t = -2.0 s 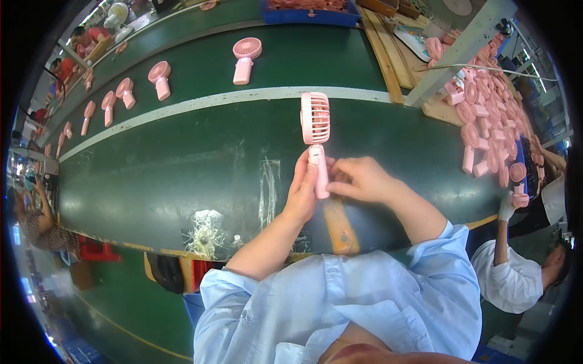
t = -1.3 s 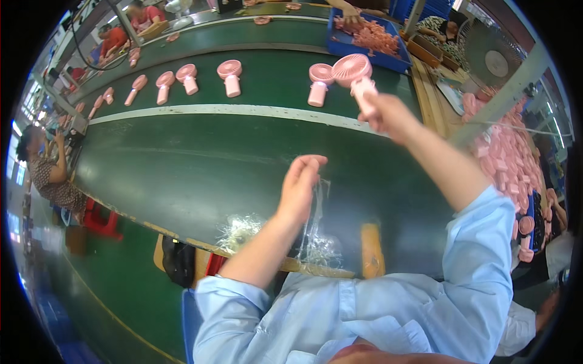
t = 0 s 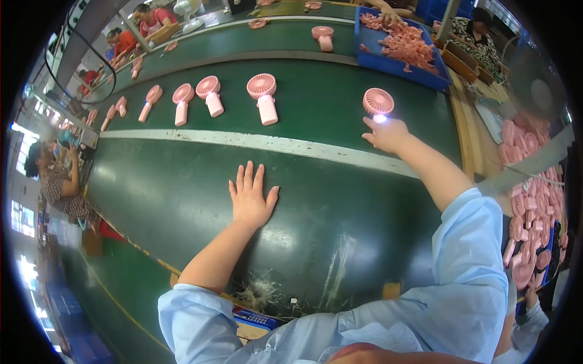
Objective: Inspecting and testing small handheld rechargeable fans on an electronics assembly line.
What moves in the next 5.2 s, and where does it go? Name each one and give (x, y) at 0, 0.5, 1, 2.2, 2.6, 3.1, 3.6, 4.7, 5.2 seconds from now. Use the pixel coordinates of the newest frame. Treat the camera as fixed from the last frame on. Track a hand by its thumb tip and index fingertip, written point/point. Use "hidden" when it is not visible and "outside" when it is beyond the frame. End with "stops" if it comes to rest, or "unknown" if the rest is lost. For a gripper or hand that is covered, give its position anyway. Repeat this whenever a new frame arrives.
pink handheld fan: (379, 109) (358, 205) (357, 205) (435, 257) stops
pink handheld fan: (263, 96) (263, 96) (252, 87) (375, 287) (373, 323) (391, 332) (375, 293) (396, 279) (391, 289)
pink handheld fan: (210, 95) (210, 95) (222, 94) (318, 235) (306, 235) (306, 235) (304, 229) (321, 309) (347, 327)
left hand: (275, 188)/(260, 165) (284, 115)/(257, 105) (248, 109)/(229, 103) (325, 279)/(318, 264) (345, 314)/(360, 303) (351, 318)/(367, 304) (294, 259)/(284, 238) (371, 341)/(397, 316) (326, 324)/(336, 303)
right hand: (368, 133)/(372, 121) (380, 230)/(367, 220) (377, 232)/(367, 221) (427, 291)/(436, 271) (358, 317)/(367, 285) (360, 313)/(364, 283) (380, 315)/(382, 285) (327, 331)/(327, 302) (357, 266)/(368, 239)

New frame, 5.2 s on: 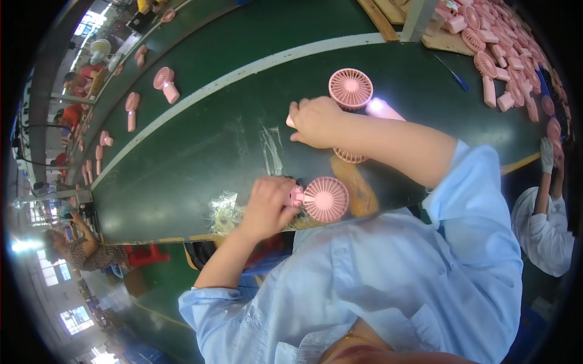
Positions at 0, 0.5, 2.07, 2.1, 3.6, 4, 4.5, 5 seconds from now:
pink handheld fan: (339, 146) (356, 135) (321, 106) (321, 106) (307, 138) (304, 141) stops
pink handheld fan: (312, 198) (231, 158) (262, 128) (262, 128) (280, 146) (282, 143) (288, 146) (286, 145)
left hand: (292, 204)/(285, 176) (244, 181)/(237, 170) (272, 150)/(276, 136) (272, 150)/(276, 137) (252, 150)/(292, 155) (258, 155)/(300, 151) (267, 164)/(300, 152) (265, 160)/(300, 150)
right hand: (296, 138)/(295, 112) (377, 131)/(374, 99) (325, 134)/(318, 120) (324, 134)/(317, 119) (316, 150)/(295, 145) (313, 157)/(290, 142) (314, 156)/(289, 147) (313, 150)/(287, 142)

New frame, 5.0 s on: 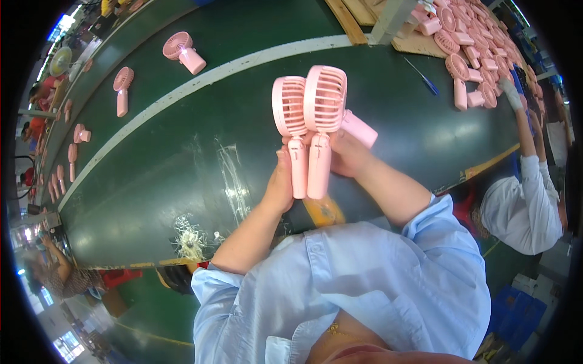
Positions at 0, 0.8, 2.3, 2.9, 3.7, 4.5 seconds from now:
pink handheld fan: (322, 127) (361, 104) hidden hidden hidden hidden
pink handheld fan: (294, 133) (264, 132) (291, 131) (322, 138) (320, 137) (307, 128)
left hand: (275, 147)/(304, 140) (292, 168)/(274, 138) (263, 144)/(291, 134) (328, 186)/(323, 151) (309, 157)/(312, 144) (302, 158)/(279, 128)
right hand: (332, 133)/(298, 128) (360, 125)/(360, 109) (301, 150)/(289, 127) (352, 131)/(318, 104) (331, 141)/(333, 102) (328, 134)/(328, 95)

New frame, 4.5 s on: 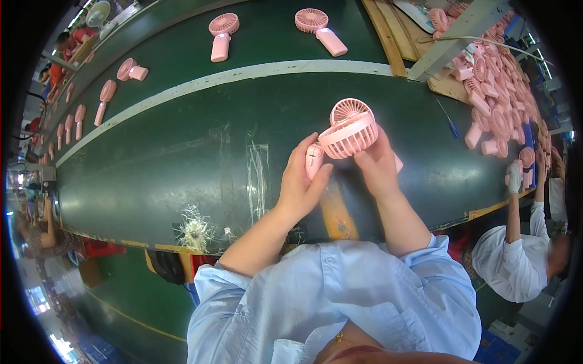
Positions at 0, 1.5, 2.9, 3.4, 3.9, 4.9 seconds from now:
pink handheld fan: (339, 143) (357, 149) (499, 149) hidden hidden hidden
pink handheld fan: (320, 31) (320, 31) (320, 31) (320, 31) (371, 28) (392, 134)
pink handheld fan: (221, 35) (221, 35) (221, 35) (221, 35) (291, 15) (279, 122)
pink handheld fan: (132, 70) (132, 70) (132, 70) (132, 70) (132, 70) (225, 125)
left hand: (327, 169)/(312, 137) (342, 178)/(334, 149) (335, 151)/(334, 138) (311, 56)/(293, 44) (271, 47)/(253, 38) (266, 164)/(247, 153)
right hand: (358, 153)/(363, 117) (361, 156)/(370, 119) (496, 143)/(499, 142) (421, 84)/(422, 78) (372, 61)/(376, 49) (380, 171)/(386, 143)

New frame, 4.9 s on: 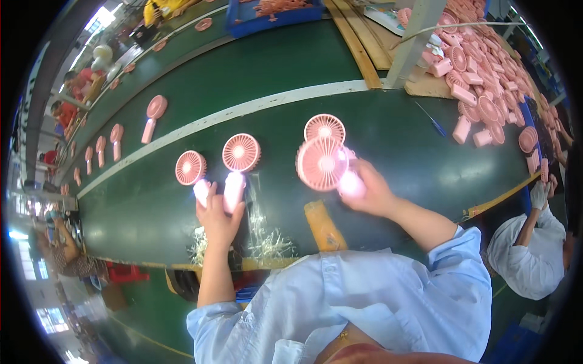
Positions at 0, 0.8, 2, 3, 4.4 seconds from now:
pink handheld fan: (332, 169) (357, 126) (332, 144) (332, 145) (329, 168)
pink handheld fan: (238, 169) (237, 153) (280, 163) (282, 162) (310, 170)
left hand: (241, 204)/(222, 196) (240, 184)/(221, 177) (285, 182)/(289, 172) (287, 181)/(291, 172) (282, 182)/(317, 180)
right hand: (345, 199)/(349, 169) (341, 152)/(346, 136) (335, 167)/(327, 160) (336, 166)/(328, 158) (336, 179)/(316, 178)

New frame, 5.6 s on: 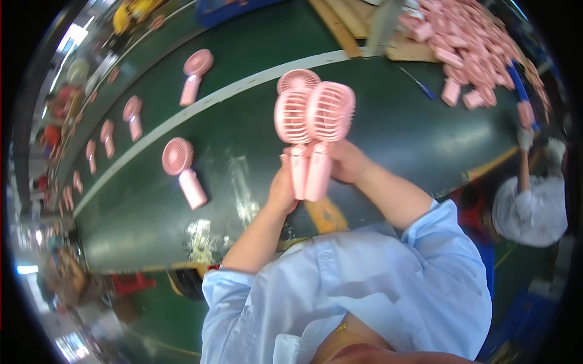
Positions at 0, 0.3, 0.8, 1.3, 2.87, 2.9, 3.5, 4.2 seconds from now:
pink handheld fan: (298, 82) (298, 82) (298, 82) (298, 82) (304, 98) (305, 100) (315, 103) (317, 106)
pink handheld fan: (325, 135) (322, 136) (405, 85) (500, 130) hidden hidden hidden hidden
pink handheld fan: (296, 138) (296, 140) (378, 81) (486, 133) hidden hidden hidden hidden
pink handheld fan: (195, 76) (195, 76) (195, 76) (195, 76) (194, 130) (197, 134) (267, 127) (274, 135)
left hand: (280, 154)/(305, 150) (289, 162)/(311, 156) (313, 177)/(318, 182) (313, 174)/(319, 187) (202, 146)/(214, 143) (208, 152)/(219, 150) (278, 147)/(277, 137) (288, 156)/(290, 148)
right hand: (324, 147)/(301, 139) (330, 142)/(297, 141) (413, 87)/(382, 83) (495, 123)/(488, 126) (319, 136)/(317, 101) (318, 135)/(319, 99) (315, 134)/(314, 121) (319, 130)/(316, 126)

